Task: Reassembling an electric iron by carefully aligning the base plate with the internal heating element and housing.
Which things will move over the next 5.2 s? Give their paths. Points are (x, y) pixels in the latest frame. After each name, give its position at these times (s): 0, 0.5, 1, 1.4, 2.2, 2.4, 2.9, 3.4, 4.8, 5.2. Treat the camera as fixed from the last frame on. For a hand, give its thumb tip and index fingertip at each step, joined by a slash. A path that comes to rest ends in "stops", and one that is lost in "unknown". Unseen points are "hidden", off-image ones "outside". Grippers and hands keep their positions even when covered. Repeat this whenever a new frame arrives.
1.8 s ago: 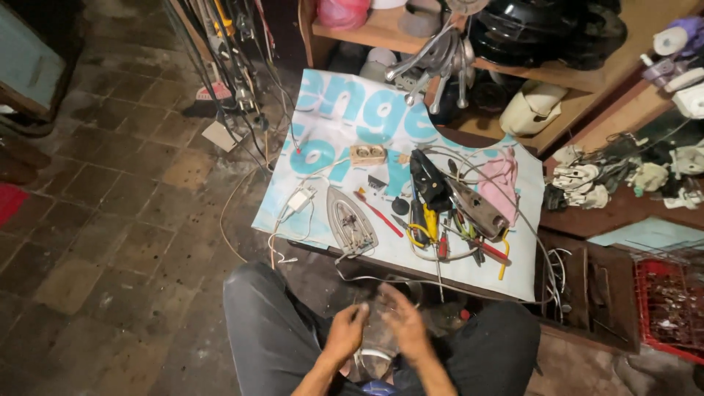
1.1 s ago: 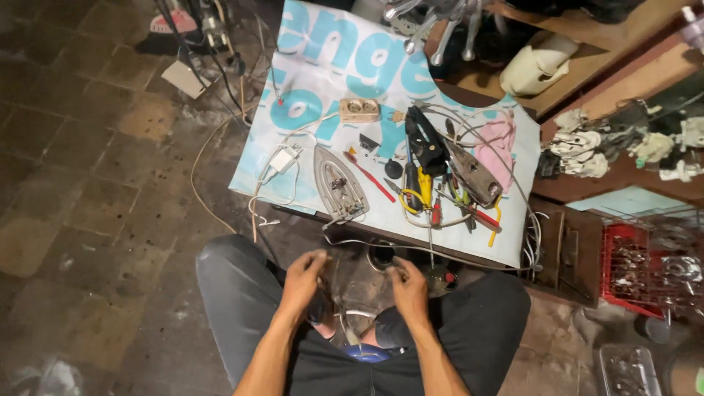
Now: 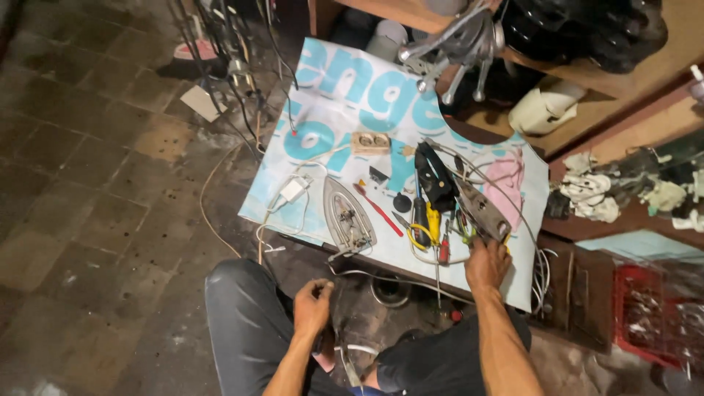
red-handled metal hand tool: (475, 258) (448, 268) (434, 290) (433, 292) (418, 302) (379, 270) (370, 264) (367, 264) (369, 261) (365, 257)
left hand: (329, 287)/(328, 285) (343, 276)/(336, 257) (345, 289)/(336, 273) (355, 360)/(352, 346) (355, 291)/(348, 282) (347, 259)/(331, 235) (353, 245)/(345, 227) (356, 245)/(346, 227) stops
right hand: (474, 252)/(474, 241) (453, 260)/(454, 251) (440, 280)/(441, 271) (437, 280)/(439, 273) (419, 281)/(413, 276) (385, 277)/(380, 270) (376, 271)/(373, 271) (374, 272)/(370, 272) (371, 265)/(370, 263) (371, 260)/(368, 261)

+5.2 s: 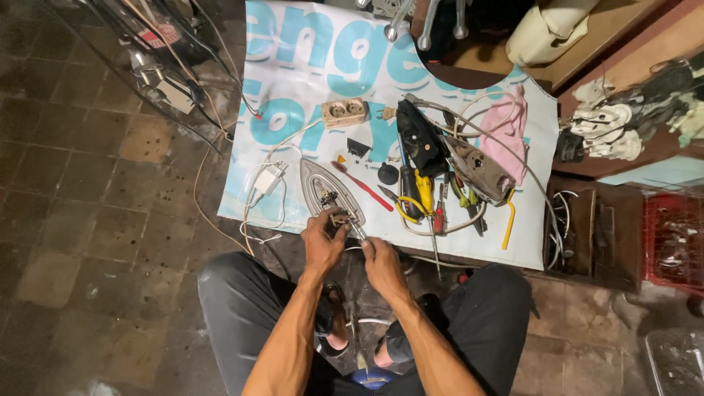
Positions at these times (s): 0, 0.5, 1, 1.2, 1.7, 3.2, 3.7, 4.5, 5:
red-handled metal hand tool: (362, 236) (361, 233) (360, 231) (361, 233) (361, 232) (360, 229) (356, 221) (368, 221) (390, 268)
left hand: (348, 229)/(340, 212) (349, 232)/(341, 212) (349, 233)/(343, 212) (349, 233)/(342, 213) (347, 234)/(340, 214) (345, 233)/(326, 209) (344, 233)/(332, 212) (349, 237)/(330, 213) (339, 235)/(337, 218)
right hand: (366, 242)/(365, 242) (365, 240)/(365, 238) (365, 238)/(363, 239) (362, 243)/(367, 239) (359, 243)/(366, 237) (357, 239)/(361, 229) (354, 224)/(357, 223) (368, 222)/(370, 215) (389, 225)/(382, 219)

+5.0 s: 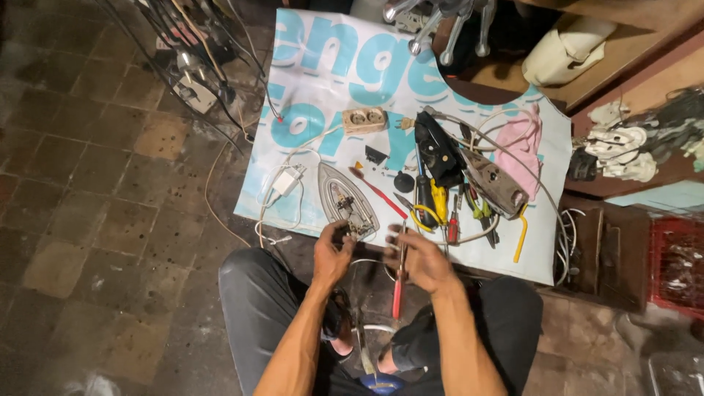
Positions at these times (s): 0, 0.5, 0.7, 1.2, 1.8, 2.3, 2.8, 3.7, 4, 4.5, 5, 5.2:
red-handled metal hand tool: (399, 275) (376, 258) (373, 252) (371, 250) (372, 248) (370, 239) (368, 237) stops
right hand: (400, 232)/(393, 226) (376, 273)/(375, 255) (375, 270)/(373, 253) (378, 264)/(372, 253) (367, 260)/(373, 246) (368, 246)/(374, 243) (366, 245)/(372, 240) (367, 244)/(373, 238) (367, 245)/(368, 240) (368, 245)/(366, 238) (364, 244)/(362, 245) (360, 245)/(365, 236)

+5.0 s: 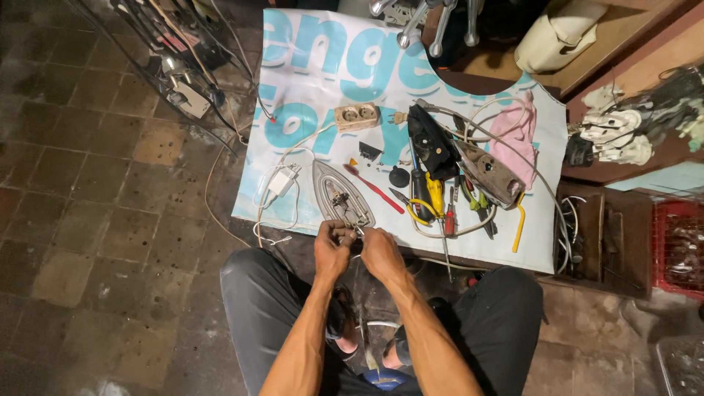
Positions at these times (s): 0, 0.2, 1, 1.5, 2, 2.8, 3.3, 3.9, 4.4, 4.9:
red-handled metal hand tool: (362, 232) (364, 232) (377, 254) (385, 268) (384, 276) (382, 277) (416, 253) (456, 225) (475, 198) (468, 196)
grey power cord with plug: (553, 197) (553, 197) (553, 197) (553, 197) (553, 197) (553, 197) (556, 199) (559, 197) (575, 201) (578, 203)
left hand: (355, 236)/(345, 226) (354, 235)/(345, 225) (354, 237)/(344, 225) (356, 235)/(343, 222) (353, 234)/(344, 224) (355, 238)/(349, 228) (358, 249)/(348, 237) (364, 270)/(361, 261) (397, 270)/(387, 255) (418, 263)/(406, 249)
right hand: (363, 241)/(362, 242) (359, 242)/(364, 233) (358, 228)/(360, 228) (360, 227)/(359, 226) (360, 226)/(364, 231) (360, 232)/(364, 232) (386, 219)/(390, 220) (493, 181)/(488, 184) (512, 211)/(507, 208) (470, 246)/(460, 235)

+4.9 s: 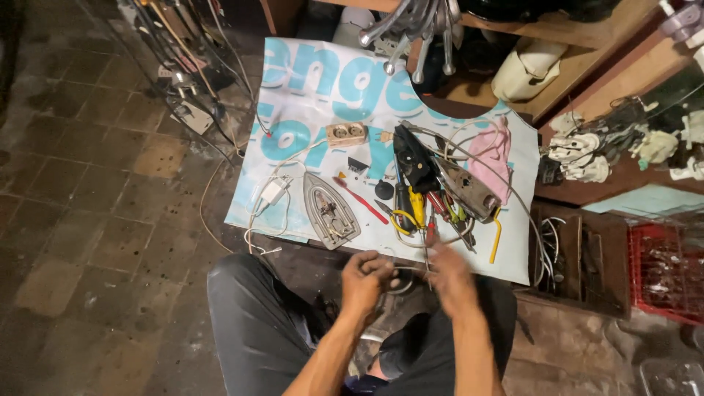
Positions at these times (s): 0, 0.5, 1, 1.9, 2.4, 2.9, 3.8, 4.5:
grey metal iron soleplate: (330, 211) (330, 211) (330, 211) (321, 212) (319, 208) (331, 202) (320, 209) (341, 195)
grey power cord with plug: (528, 213) (518, 204) (444, 161) (465, 160) stops
left hand: (388, 267)/(378, 254) (379, 269)/(372, 263) (321, 250)/(318, 250) (311, 240)/(314, 235) (295, 223)/(314, 215) (322, 222)/(324, 206) (286, 196)/(314, 179) (353, 210)/(336, 165)
right hand: (437, 253)/(430, 244) (453, 198)/(463, 203) (430, 159)/(463, 156) (331, 245)/(335, 225) (331, 244)/(331, 223) (355, 217)/(357, 205) (350, 217)/(349, 205) (353, 218)/(342, 215)

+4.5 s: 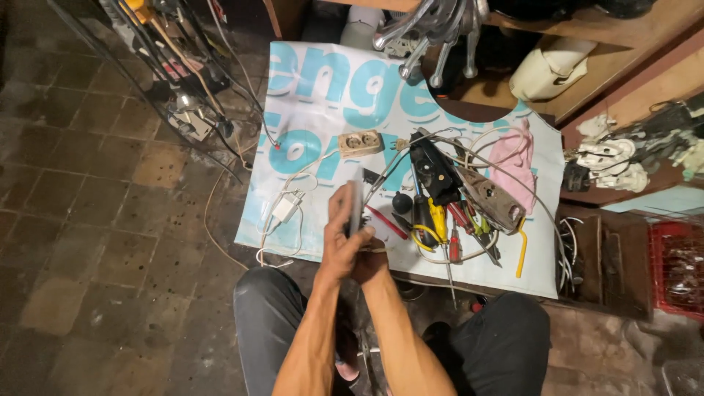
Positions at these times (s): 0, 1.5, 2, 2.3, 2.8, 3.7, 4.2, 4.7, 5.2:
grey metal iron soleplate: (356, 209) (330, 245) (351, 254) (370, 261) (368, 266) (370, 270) (368, 279) (353, 277) (353, 277)
left hand: (374, 233)/(353, 184) (301, 259)/(308, 218) (311, 264)/(332, 230) (328, 271)/(356, 237) (323, 285)/(357, 237) (343, 282)/(352, 273) (345, 295)/(354, 282) (330, 296)/(334, 277) (329, 291)/(336, 277)
right hand: (368, 230)/(357, 227) (370, 283)/(375, 273) (404, 309)/(408, 283) (435, 320)/(438, 308) (428, 346)/(423, 331) (414, 310)/(406, 293) (407, 307)/(398, 294) (383, 308)/(378, 295) (384, 306)/(379, 295)

